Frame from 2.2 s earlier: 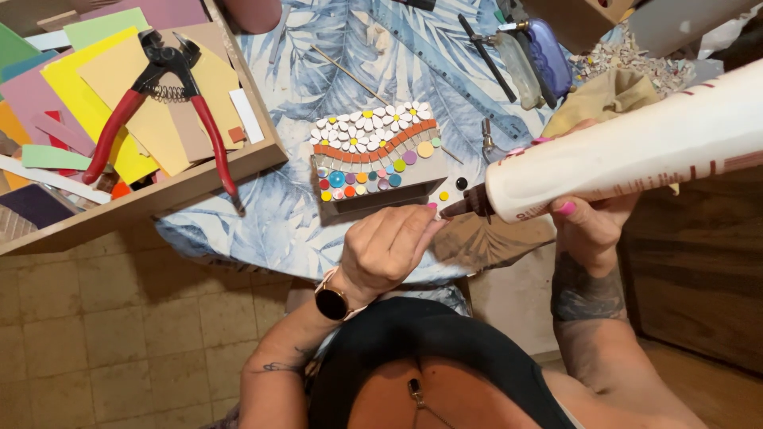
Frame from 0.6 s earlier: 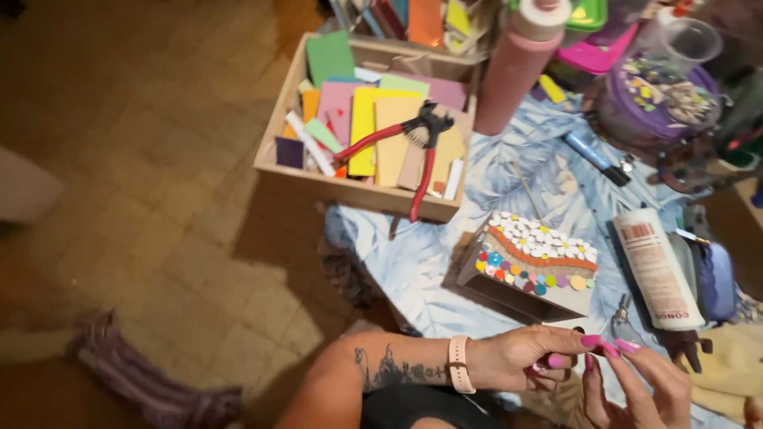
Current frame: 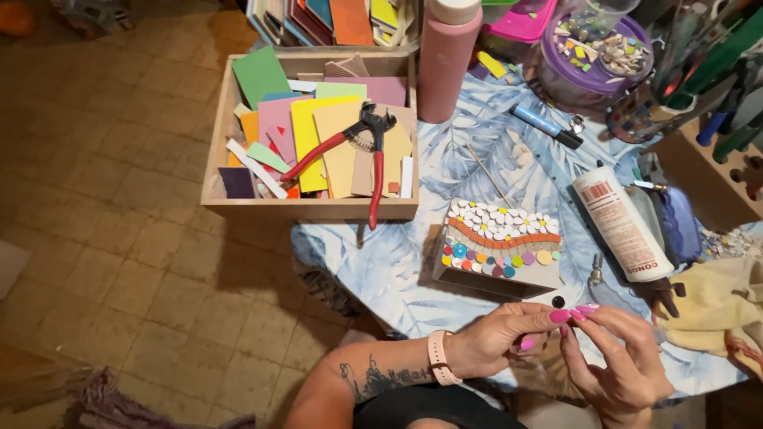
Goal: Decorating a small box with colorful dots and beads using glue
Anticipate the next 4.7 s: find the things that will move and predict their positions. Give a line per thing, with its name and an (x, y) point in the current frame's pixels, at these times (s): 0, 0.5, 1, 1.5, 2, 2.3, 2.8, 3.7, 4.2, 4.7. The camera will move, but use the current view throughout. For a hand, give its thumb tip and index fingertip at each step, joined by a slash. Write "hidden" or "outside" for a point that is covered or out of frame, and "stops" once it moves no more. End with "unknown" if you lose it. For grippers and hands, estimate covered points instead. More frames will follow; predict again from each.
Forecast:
salmon pink round tile: (571, 315) (543, 281) (525, 276) stops
left hand: (558, 318)/(571, 324) (523, 322)/(528, 303) (513, 299)/(524, 293) (510, 301)/(521, 293) (510, 299)/(521, 293) (511, 298)/(523, 293) (519, 293)/(527, 286) stops
right hand: (569, 322)/(578, 314) (552, 279)/(557, 275) (531, 273)/(536, 267) (528, 272)/(531, 267) (529, 270)/(531, 269) (530, 271)/(534, 267) (535, 277)/(532, 276) (534, 274)/(531, 276) (534, 274)/(530, 276) (542, 282)/(538, 278)

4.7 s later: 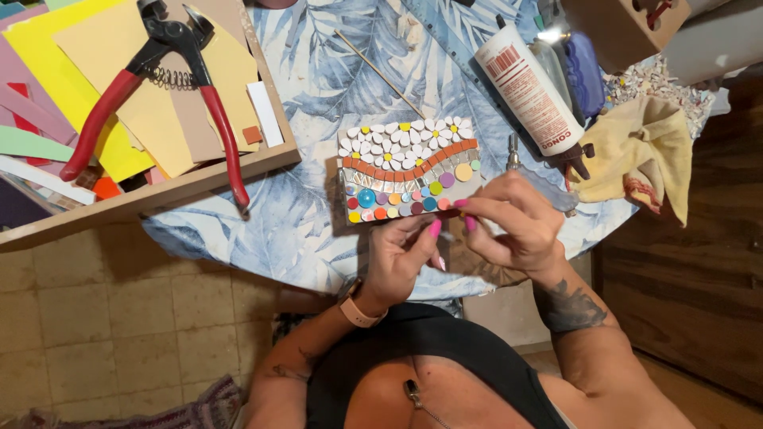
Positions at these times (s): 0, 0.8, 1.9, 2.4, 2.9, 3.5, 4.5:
left hand: (443, 225)/(452, 215) (425, 227)/(444, 225) (427, 226)/(443, 226) (432, 224)/(446, 226) (432, 223)/(446, 224) (434, 225)/(443, 213) (437, 227)/(448, 216)
right hand: (466, 212)/(461, 208) (430, 207)/(443, 200) (427, 207)/(440, 202) (450, 212)/(445, 204) (446, 215)/(441, 209) (448, 214)/(441, 209) (494, 185)/(483, 175)

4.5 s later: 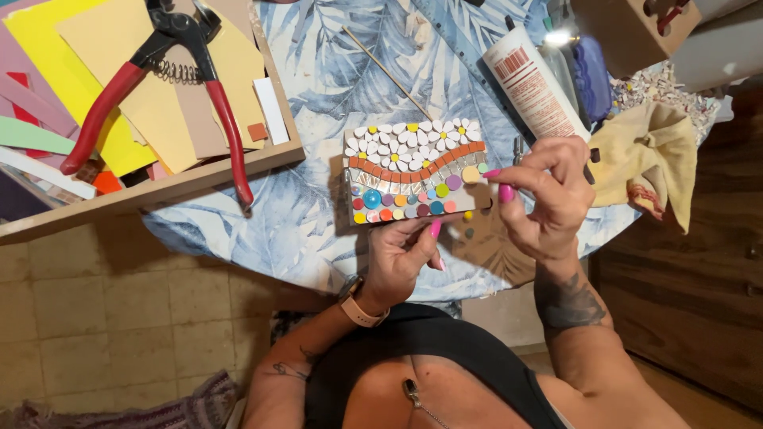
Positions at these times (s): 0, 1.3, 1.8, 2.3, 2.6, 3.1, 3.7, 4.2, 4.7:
small pale pink round tile: (423, 198) (423, 198) (430, 189) (426, 190) (421, 193) (419, 193) (423, 193) (479, 218) (562, 197)
left hand: (442, 230)/(453, 219) (428, 279)/(448, 275) (421, 277)/(442, 276) (421, 277)/(441, 278) (422, 276)/(442, 279) (419, 280)/(440, 280) (421, 283)/(440, 281) (480, 262)/(485, 259) (579, 222)/(601, 208)
right hand: (501, 190)/(491, 179) (443, 195)/(432, 179) (453, 202)/(436, 193) (444, 199)/(429, 190) (433, 198)/(421, 187) (427, 199)/(417, 188) (431, 199)/(422, 188) (486, 225)/(489, 213) (558, 211)/(543, 202)

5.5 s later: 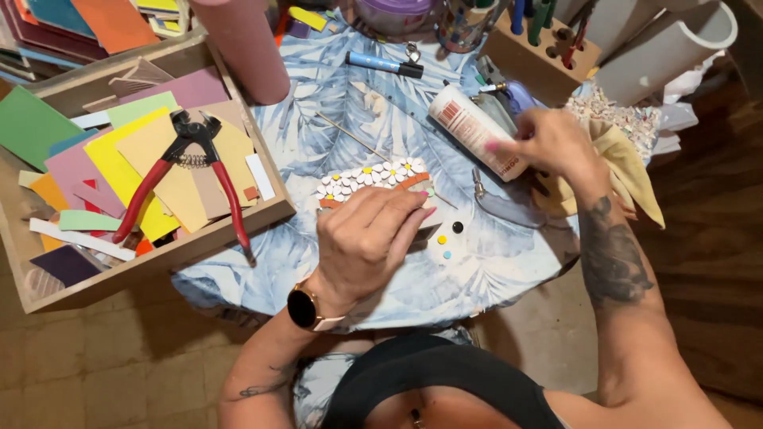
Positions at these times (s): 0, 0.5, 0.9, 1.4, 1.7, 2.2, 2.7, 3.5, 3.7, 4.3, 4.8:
white glue bottle with brown nozzle: (479, 135) (577, 45) (632, 81) (621, 86) (620, 84) (620, 87) (458, 127) (450, 134) stops
small pale pink round tile: (430, 204) (422, 194) (424, 194) (419, 196) (418, 196) (420, 197) (416, 236) (406, 214) (405, 214) (396, 214) (380, 222)
left hand: (425, 208)/(423, 198) (416, 202)/(409, 193) (419, 198)/(414, 190) (417, 199)/(413, 192) (416, 198)/(411, 192) (414, 200)/(411, 196) (412, 242)/(420, 230) (397, 221)/(410, 217) (398, 221)/(409, 218) (394, 295)/(414, 275) (388, 279)/(400, 265)
right hand: (498, 151)/(522, 132) (529, 128)/(539, 110) (532, 156)/(553, 85) (529, 150)/(572, 101) (530, 152)/(577, 103) (508, 158)/(562, 94) (462, 155)/(491, 133) (399, 218)/(407, 210) (397, 216)/(405, 210) (394, 217)/(393, 204) (376, 224)/(378, 212)

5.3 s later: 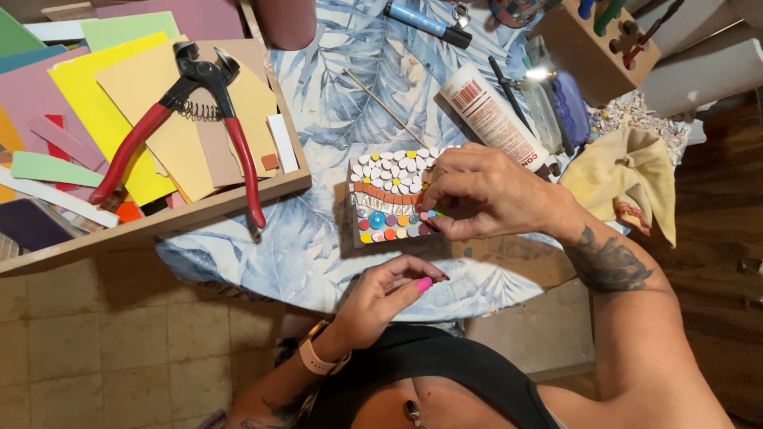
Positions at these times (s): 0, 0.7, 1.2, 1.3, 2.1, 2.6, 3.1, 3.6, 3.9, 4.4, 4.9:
right hand: (429, 221)/(430, 209) (440, 219)/(433, 219) (438, 219)/(433, 217) (438, 218)/(432, 217) (455, 199)/(447, 192) (497, 183)/(492, 164) (457, 215)/(456, 193) (451, 208)/(457, 192) (457, 207)/(456, 194) (449, 212)/(444, 200) (449, 211)/(443, 203)

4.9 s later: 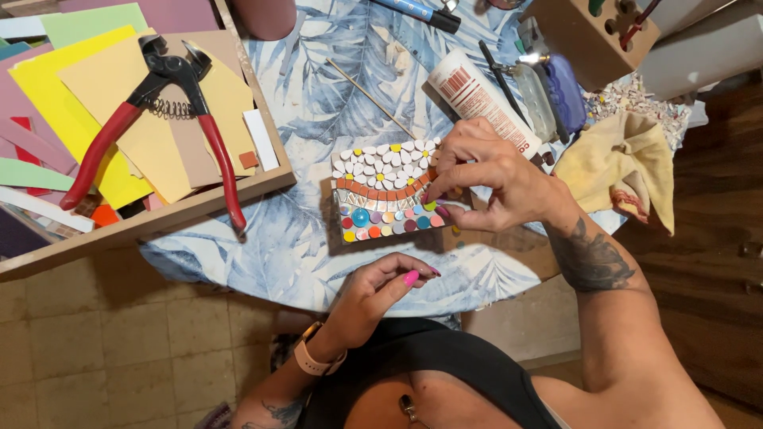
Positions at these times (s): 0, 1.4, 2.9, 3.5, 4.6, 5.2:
white glue bottle with brown nozzle: (484, 105) (484, 105) (484, 105) (674, 73) (694, 144) (716, 135)
small pale pink round tile: (409, 213) (410, 213) hidden (456, 231) (469, 228) (477, 237)
left hand: (418, 270)/(432, 268) (420, 284)/(438, 278) (488, 291)/(488, 287) (467, 242)/(454, 235) (471, 233)/(467, 229) (490, 248)/(479, 243)
right hand: (433, 208)/(427, 200) (432, 212)/(427, 205) (533, 189)/(545, 168) (626, 128)/(631, 102) (603, 209)/(668, 163) (593, 199)/(693, 152)

